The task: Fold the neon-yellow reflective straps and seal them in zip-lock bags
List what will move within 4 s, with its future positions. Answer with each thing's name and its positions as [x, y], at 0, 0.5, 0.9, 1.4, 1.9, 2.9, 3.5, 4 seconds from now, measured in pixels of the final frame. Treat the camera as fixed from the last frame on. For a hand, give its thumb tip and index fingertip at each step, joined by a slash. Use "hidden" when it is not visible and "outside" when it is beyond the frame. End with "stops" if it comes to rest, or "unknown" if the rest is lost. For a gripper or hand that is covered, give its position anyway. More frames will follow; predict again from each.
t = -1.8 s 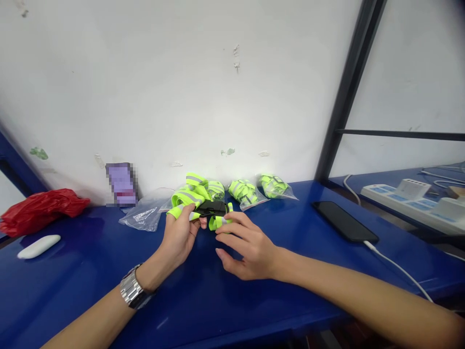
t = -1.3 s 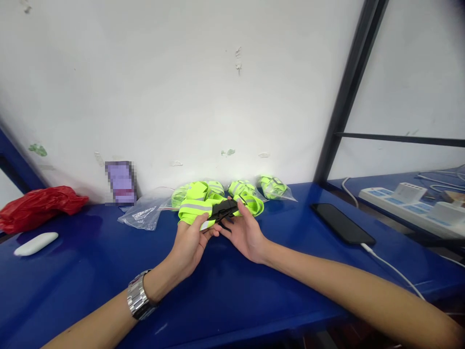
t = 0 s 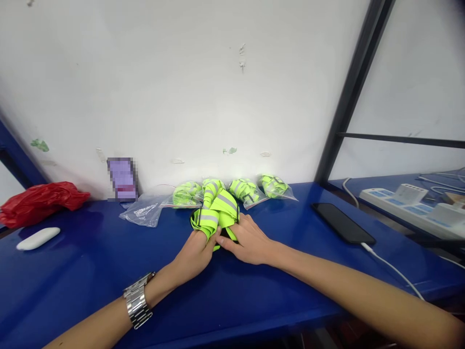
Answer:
neon-yellow reflective strap with black buckle: [216, 214] [216, 220] [223, 217] [224, 224] [224, 220] [220, 227] [225, 222] [231, 221]
left hand: [221, 231]/[226, 230] [231, 237]/[231, 231] [225, 238]/[232, 232] unknown
right hand: [218, 242]/[220, 230] [216, 274]/[213, 236] [225, 244]/[228, 250] [224, 212]/[238, 214] [217, 250]/[207, 221] [222, 240]/[207, 227] [223, 263]/[213, 228] [233, 239]/[224, 234]

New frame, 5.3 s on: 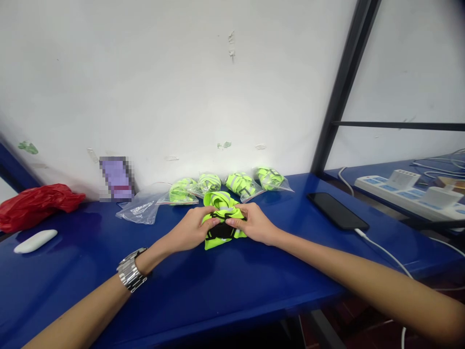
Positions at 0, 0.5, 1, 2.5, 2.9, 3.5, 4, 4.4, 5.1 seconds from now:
neon-yellow reflective strap with black buckle: [222, 219] [218, 223] [217, 222] [218, 217] [219, 224] [215, 225] [220, 226] [226, 222] [231, 211]
left hand: [220, 218]/[221, 217] [218, 220]/[216, 226] [215, 220]/[213, 227] [214, 234]/[215, 229] [219, 238]/[210, 234] [211, 221]/[213, 214] [206, 217]/[222, 205] [223, 236]/[224, 207] [217, 217]/[225, 199]
right hand: [225, 222]/[228, 223] [225, 221]/[221, 209] [221, 254]/[220, 221] [218, 240]/[221, 216] [222, 231]/[228, 222] [216, 216]/[231, 222] [223, 207]/[234, 213] [227, 203]/[231, 213] [226, 202]/[224, 208]

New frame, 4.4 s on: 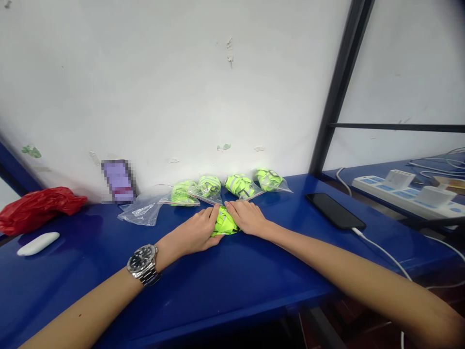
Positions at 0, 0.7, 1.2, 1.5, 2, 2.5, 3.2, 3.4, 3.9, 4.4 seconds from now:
neon-yellow reflective strap with black buckle: [225, 222] [230, 211] [230, 213] [229, 212] [229, 213] [231, 215] [232, 214] [231, 214] [229, 215] [226, 214]
left hand: [222, 235]/[223, 207] [216, 217]/[224, 199] [214, 219]/[224, 200] [212, 218]/[218, 193] [212, 218]/[226, 206] [214, 221]/[231, 210] [216, 219]/[225, 202] [214, 217]/[225, 205] [215, 216]/[218, 194] [218, 207]/[217, 191]
right hand: [226, 203]/[230, 213] [225, 203]/[223, 208] [225, 213]/[221, 204] [227, 212]/[221, 201] [228, 211]/[221, 201] [229, 201]/[223, 198] [229, 201]/[225, 196] [228, 206]/[224, 197] [225, 212]/[225, 197] [227, 212]/[226, 197]

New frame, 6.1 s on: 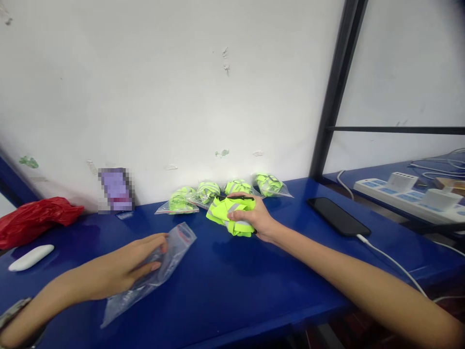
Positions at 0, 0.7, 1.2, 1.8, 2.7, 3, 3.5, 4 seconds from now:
neon-yellow reflective strap with black buckle: [231, 215] [234, 216] [236, 231] [232, 238] [228, 238] [226, 235] [223, 240] [221, 240]
clear zip-lock bag: hidden [169, 232] [180, 236] [185, 238] stops
right hand: [229, 218]/[229, 198] [236, 218]/[231, 198] [228, 239]/[223, 220] [218, 237]/[224, 232] [216, 248]/[222, 233] [224, 242]/[220, 232] [220, 249]/[220, 238] [217, 246]/[217, 235]

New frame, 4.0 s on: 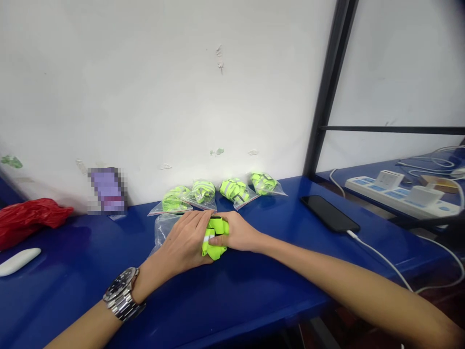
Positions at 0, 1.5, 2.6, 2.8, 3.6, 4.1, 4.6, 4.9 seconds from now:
neon-yellow reflective strap with black buckle: [214, 238] [210, 237] [200, 236] [200, 237] [209, 240] [212, 245] [210, 241] [214, 222]
clear zip-lock bag: [178, 236] [196, 241] [196, 240] [199, 241] [206, 244] [212, 250] [210, 244] [213, 222]
left hand: [209, 246]/[217, 214] [199, 251]/[211, 222] [220, 251]/[222, 222] [221, 252]/[223, 223] [216, 253]/[220, 222] [224, 256]/[231, 228] [217, 251]/[224, 225] [195, 232]/[207, 225]
right hand: [210, 245]/[210, 234] [214, 247]/[207, 234] [219, 240]/[223, 243] [219, 232]/[224, 236] [222, 238]/[223, 235] [227, 230]/[236, 230] [227, 222]/[239, 224] [230, 216]/[227, 207]

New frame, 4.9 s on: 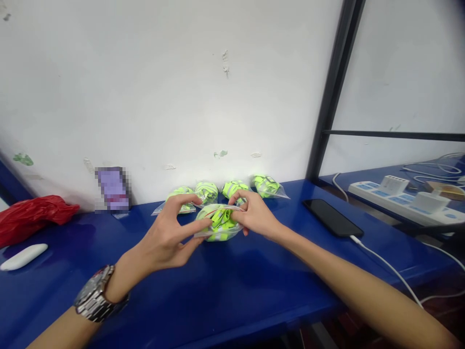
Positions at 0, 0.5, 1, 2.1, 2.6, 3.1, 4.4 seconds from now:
neon-yellow reflective strap with black buckle: [219, 223] [207, 213] [208, 214] [209, 220] stops
clear zip-lock bag: [217, 223] [207, 216] [207, 210] [209, 218] stops
left hand: [200, 232]/[212, 226] [188, 207]/[185, 207] [181, 195]/[175, 196] [179, 196]/[174, 183] [184, 200]/[183, 200] [182, 198]/[182, 201] [188, 199]/[189, 206]
right hand: [233, 218]/[231, 209] [225, 195]/[213, 198] [227, 191]/[228, 194] [232, 190]/[224, 182] [221, 195]/[223, 198] [227, 192]/[228, 195] [226, 194]/[226, 198]

